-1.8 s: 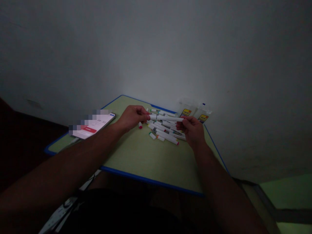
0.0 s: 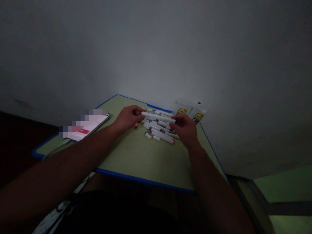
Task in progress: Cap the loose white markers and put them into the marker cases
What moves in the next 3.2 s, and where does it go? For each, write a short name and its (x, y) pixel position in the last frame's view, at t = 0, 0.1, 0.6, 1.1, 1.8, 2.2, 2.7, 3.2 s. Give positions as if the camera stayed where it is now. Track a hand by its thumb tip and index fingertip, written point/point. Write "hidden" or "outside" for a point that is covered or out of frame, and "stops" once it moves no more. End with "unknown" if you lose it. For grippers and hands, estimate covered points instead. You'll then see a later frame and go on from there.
white marker with dark blue ends: (158, 117) (158, 116) (159, 119) (160, 120) (184, 117) (171, 122) (162, 119) (161, 117)
left hand: (145, 118)/(145, 113) (146, 116)/(145, 110) (149, 120)/(148, 113) (150, 120)/(148, 113) (151, 121)/(151, 115) (153, 128)/(155, 123) (147, 122)/(148, 119) (147, 121)/(147, 118)
right hand: (169, 124)/(171, 119) (170, 124)/(171, 120) (169, 127)/(169, 123) (166, 126)/(167, 121) (169, 122)/(172, 121) (164, 124)/(164, 121) (169, 120)/(170, 116) (174, 117)/(176, 114)

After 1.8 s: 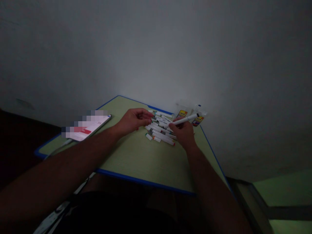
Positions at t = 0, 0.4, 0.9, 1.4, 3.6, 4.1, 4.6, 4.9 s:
white marker with dark blue ends: (184, 120) (172, 124) (163, 121) (162, 119) (206, 110) (201, 112) (196, 114) (196, 114)
left hand: (152, 122)/(153, 116) (153, 130)/(156, 124) (148, 124)/(149, 121) stops
right hand: (169, 124)/(173, 122) (165, 126)/(165, 123) (170, 122)/(171, 118) (175, 119)/(177, 116) (214, 104)/(214, 103) unknown

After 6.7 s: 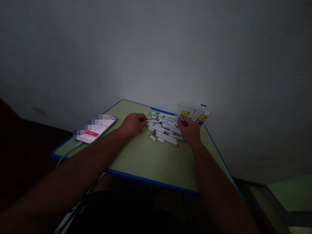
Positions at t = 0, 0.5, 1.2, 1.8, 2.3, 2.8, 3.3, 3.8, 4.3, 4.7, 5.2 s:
white marker with pink end: (167, 138) (167, 138) (167, 138) (167, 138) (167, 138) (167, 138) (167, 138) (167, 138) (166, 139) (165, 139) (169, 126)
left hand: (146, 122)/(147, 122) (145, 122)/(147, 121) (137, 116)/(138, 115) (136, 123)/(135, 122) (135, 120)/(136, 120) (135, 118)/(138, 119) (132, 116)/(134, 117) (137, 122)/(140, 122) (140, 128)/(144, 126) (141, 129)/(144, 130) (142, 129)/(143, 131)
right hand: (179, 122)/(177, 122) (177, 124)/(175, 123) (175, 124)/(174, 123) (171, 131)/(169, 131) (172, 135)/(169, 135) (170, 138)/(168, 138) (171, 138)/(168, 139) (169, 140)/(169, 140) (167, 144)/(169, 143) (169, 142)/(170, 142) (169, 130)/(171, 133)

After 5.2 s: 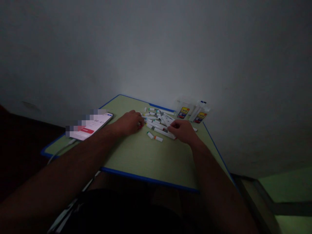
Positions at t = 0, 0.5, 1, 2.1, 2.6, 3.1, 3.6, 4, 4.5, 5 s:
white cap with pink tip: (140, 124) (144, 120) (145, 120) (144, 117) (144, 116) (145, 111) (143, 110) stops
left hand: (140, 126)/(141, 128) (145, 120)/(145, 121) (146, 121)/(147, 120) (145, 118)/(148, 116) (146, 117)/(148, 116) (146, 111)/(145, 107) (141, 109)/(142, 105) stops
right hand: (168, 128)/(170, 130) (171, 121)/(168, 117) (171, 121)/(169, 116) (168, 125)/(169, 123) (168, 126)/(169, 124) (167, 128)/(168, 125) (166, 130)/(165, 126) (167, 129)/(164, 127) stops

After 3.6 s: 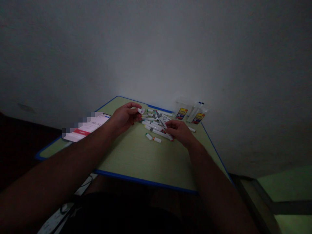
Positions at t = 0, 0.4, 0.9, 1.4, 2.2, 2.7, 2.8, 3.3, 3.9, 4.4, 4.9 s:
white cap with pink tip: (141, 111) (139, 111) (139, 111) (140, 112) (142, 113) (142, 113) (142, 113) (143, 114) (144, 115) (147, 118) (149, 119)
left hand: (139, 111)/(140, 107) (139, 111)/(139, 107) (141, 112)/(140, 108) (140, 112)/(141, 108) (141, 112)/(140, 109) (141, 114)/(139, 110) (141, 114)/(140, 110) (144, 116)/(142, 111) (146, 119)/(144, 113) (148, 121)/(147, 116) (149, 121)/(148, 117)
right hand: (164, 131)/(163, 128) (166, 131)/(162, 129) (166, 131)/(162, 131) (166, 131)/(163, 130) (165, 130)/(164, 125) (165, 130)/(165, 124) (165, 130)/(165, 124) (167, 128)/(167, 123) (165, 127)/(166, 124) stops

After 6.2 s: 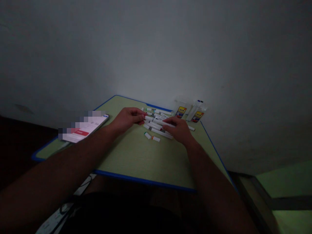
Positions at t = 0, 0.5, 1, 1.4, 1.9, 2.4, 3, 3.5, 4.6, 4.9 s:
left hand: (147, 117)/(146, 116) (146, 119)/(146, 116) (145, 124)/(147, 120) (146, 119)/(145, 114) (151, 123)/(150, 116) (152, 123)/(150, 116) (151, 123)/(151, 117) (151, 122)/(150, 116) (151, 123)/(151, 119) (148, 121)/(148, 119)
right hand: (163, 127)/(162, 122) (165, 124)/(166, 116) (159, 129)/(159, 120) (164, 122)/(165, 117) (163, 125)/(161, 122) (164, 124)/(162, 121) stops

